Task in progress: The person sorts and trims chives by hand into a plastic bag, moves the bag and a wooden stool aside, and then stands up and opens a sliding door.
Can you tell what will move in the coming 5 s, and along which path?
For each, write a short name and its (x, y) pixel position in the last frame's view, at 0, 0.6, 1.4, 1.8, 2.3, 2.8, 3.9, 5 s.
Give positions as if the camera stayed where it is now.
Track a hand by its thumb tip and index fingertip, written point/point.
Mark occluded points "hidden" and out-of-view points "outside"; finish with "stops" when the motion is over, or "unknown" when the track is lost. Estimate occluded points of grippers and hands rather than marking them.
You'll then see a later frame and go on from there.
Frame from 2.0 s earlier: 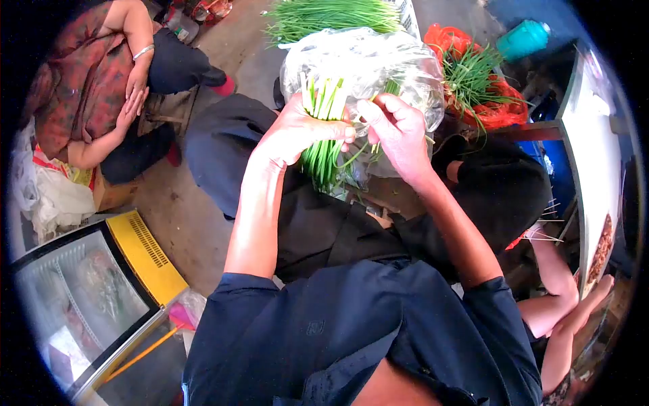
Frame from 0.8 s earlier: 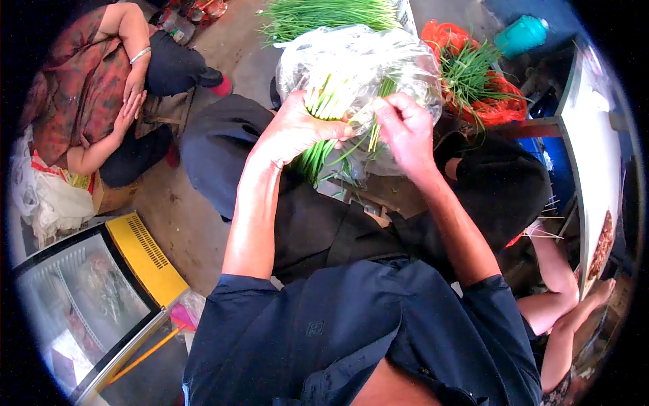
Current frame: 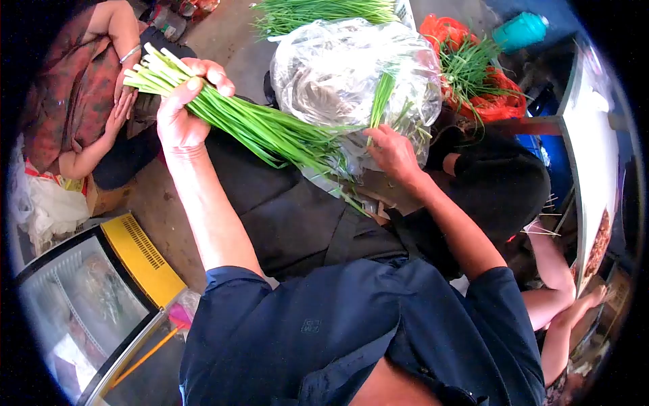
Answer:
bunch of green chives: (238, 117) (264, 101) (337, 124) (334, 124) (330, 122) (333, 126) (333, 129) (306, 120)
single chive stalk: (340, 129) (332, 136) (371, 131) (365, 140) (352, 141) (355, 146) (356, 144) hidden
left hand: (190, 84)/(200, 70) (283, 76)/(282, 65) (379, 111)/(377, 92) (376, 112)/(373, 95) (369, 119)/(365, 104) (371, 117)/(370, 104) (364, 117)/(360, 104) (326, 100)/(329, 88)
right hand: (372, 146)/(370, 134) (366, 140)/(368, 137) (410, 86)/(400, 85) (385, 113)/(380, 113) (430, 90)/(421, 93) (381, 104)/(374, 103) (411, 93)/(408, 98) (374, 141)/(380, 136)

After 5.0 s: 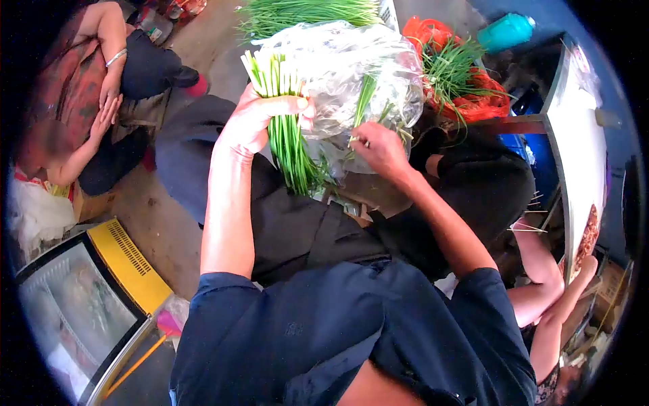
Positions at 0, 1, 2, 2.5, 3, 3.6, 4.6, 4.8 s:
bunch of green chives: (284, 124) (290, 120) (316, 135) (314, 138) (301, 131) (289, 128) (286, 124) (292, 125)
single chive stalk: (362, 107) (366, 111) (345, 158) (331, 166) (321, 167) (313, 166) hidden hidden
wilted chive stalk: hidden hidden hidden hidden hidden (366, 98) (385, 90) (398, 87)
left hand: (304, 103)/(307, 91) (321, 100)/(317, 90) (346, 125)/(348, 109) (346, 129)/(345, 109) (334, 121)/(334, 104) (314, 107)/(312, 89) (318, 106)/(316, 93) (325, 110)/(321, 89)
right hand: (354, 143)/(360, 138) (393, 80)/(387, 70) (381, 83)/(371, 93) (377, 78)/(373, 97) (353, 102)/(350, 103) (364, 119)/(365, 124) (412, 113)/(417, 115) (442, 110)/(443, 110)

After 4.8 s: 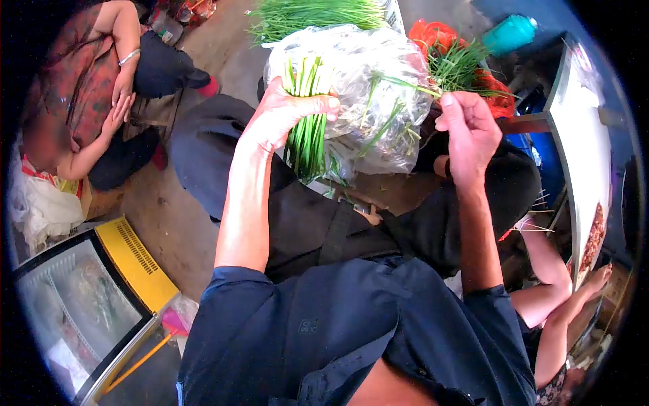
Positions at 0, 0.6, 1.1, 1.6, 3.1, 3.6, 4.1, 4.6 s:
bunch of green chives: (305, 119) (353, 138) (343, 137) (336, 135) stops
wilted chive stalk: (406, 84) (401, 112) (379, 126) (372, 121) (364, 125) (372, 152) (369, 160) (370, 163)
left hand: (337, 105)/(333, 86) (394, 134)/(396, 106) (380, 128)/(383, 109) (367, 126)/(371, 113) (363, 130)/(362, 108) (366, 125)/(368, 111) stops
right hand: (448, 106)/(449, 106) (416, 101)/(422, 102) (397, 106)/(390, 107) (421, 90)/(415, 97) (441, 99)/(436, 99) (384, 108)/(380, 107) (376, 112)/(368, 118) (376, 113)/(366, 112)

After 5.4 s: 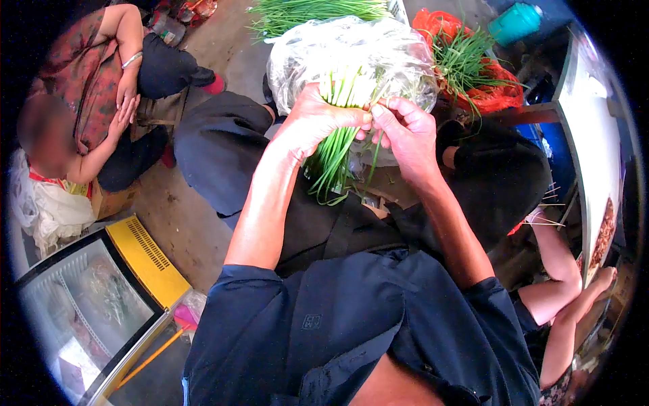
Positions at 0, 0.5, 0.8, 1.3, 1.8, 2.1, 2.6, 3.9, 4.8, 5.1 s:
bunch of green chives: (337, 132) (338, 131) (335, 132) (325, 124) (320, 116) (317, 116) (311, 117) (318, 121) (347, 129) (340, 122)
wilted chive stalk: (376, 154) (380, 154) (387, 152) (453, 109) (477, 65) hidden hidden hidden hidden hidden
single chive stalk: hidden hidden hidden (377, 87) (377, 87) (377, 87) (374, 87) (397, 87) (394, 129) (389, 134)
left hand: (372, 117)/(370, 103) (373, 119)/(371, 104) (370, 118)/(367, 105) (353, 105)/(351, 90) (336, 99)/(338, 85) (335, 96)/(336, 85) (332, 93)/(329, 83) (343, 96)/(340, 86) (390, 124)/(391, 97) (381, 116)/(384, 92)
right hand: (378, 108)/(368, 108) (379, 109)/(372, 112) (393, 107)/(388, 114) (483, 78)/(479, 79) (505, 52)/(501, 56) (444, 74)/(448, 90) (363, 114)/(375, 117) (430, 121)/(427, 123) (437, 91)/(452, 120) (430, 97)/(448, 123)

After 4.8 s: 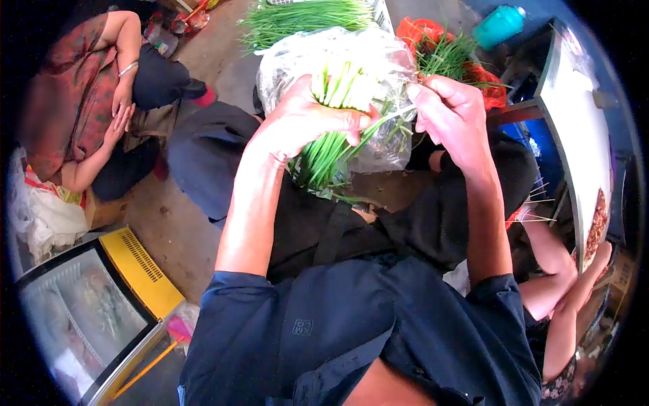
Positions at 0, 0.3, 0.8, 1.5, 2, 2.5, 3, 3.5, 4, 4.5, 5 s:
bunch of green chives: (330, 130) (324, 124) (324, 127) (295, 127) (229, 118) (223, 111) (224, 110) (230, 108) (215, 104) (208, 96) (209, 101)
small clear plastic bag: (339, 59) (339, 59) (339, 59) (339, 59) (339, 59) (339, 59) (339, 59) (339, 59) (339, 59) (320, 71) (328, 57)
single chive stalk: (373, 127) (369, 133) (353, 149) (322, 138) (262, 99) (245, 92) hidden hidden hidden hidden hidden
left hand: (370, 124)/(370, 99) (362, 117)/(364, 95) (360, 114)/(362, 95) (305, 107)/(314, 91) (201, 86)/(209, 73) (186, 83)/(192, 72) (173, 86)/(176, 77) (186, 80)/(194, 71) (190, 84)/(197, 77) (200, 79)/(206, 75) (199, 81)/(206, 76)
right hand: (413, 90)/(429, 117) (407, 97)/(426, 121) (374, 81)/(381, 98) (345, 106)/(337, 107) (356, 132)/(358, 140) (408, 88)/(406, 95) (467, 51)/(470, 50) (376, 130)/(371, 124) (373, 108)/(373, 103) (346, 105)/(359, 88) (389, 58)/(383, 53)

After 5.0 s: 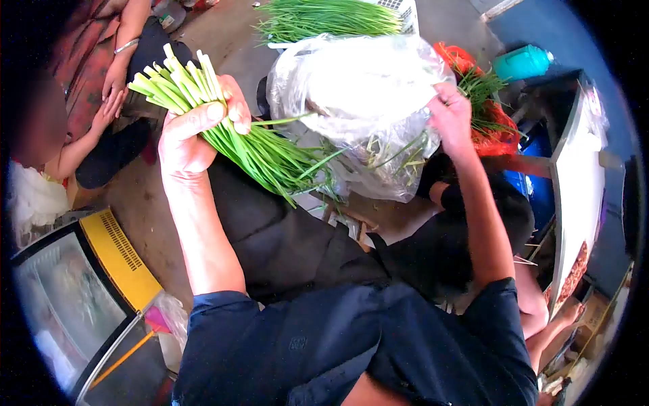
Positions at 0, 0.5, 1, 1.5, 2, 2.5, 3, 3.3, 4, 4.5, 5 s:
bunch of green chives: (228, 134) (231, 128) (264, 89) (273, 78) outside (370, 21) (357, 23) stops
large clear plastic bag: (360, 132) (360, 132) (360, 132) (360, 132) (360, 132) (360, 132) (349, 112) (344, 113) (354, 96) (410, 89) (536, 58)
small clear plastic bag: (367, 86) (468, 68) (466, 105) stops
left hand: (218, 109)/(226, 96) (174, 100)/(184, 83) (209, 71)/(208, 69) (240, 47)/(248, 39) unknown
right hand: (427, 97)/(421, 89) (486, 91)/(487, 96) (445, 120)/(446, 121) (447, 123)/(446, 118) (438, 165)/(440, 160) (444, 160)/(443, 155) (432, 154)/(443, 155) (400, 157)/(403, 167) (420, 175)/(418, 185) (517, 148)/(502, 139) (594, 142)/(587, 134)

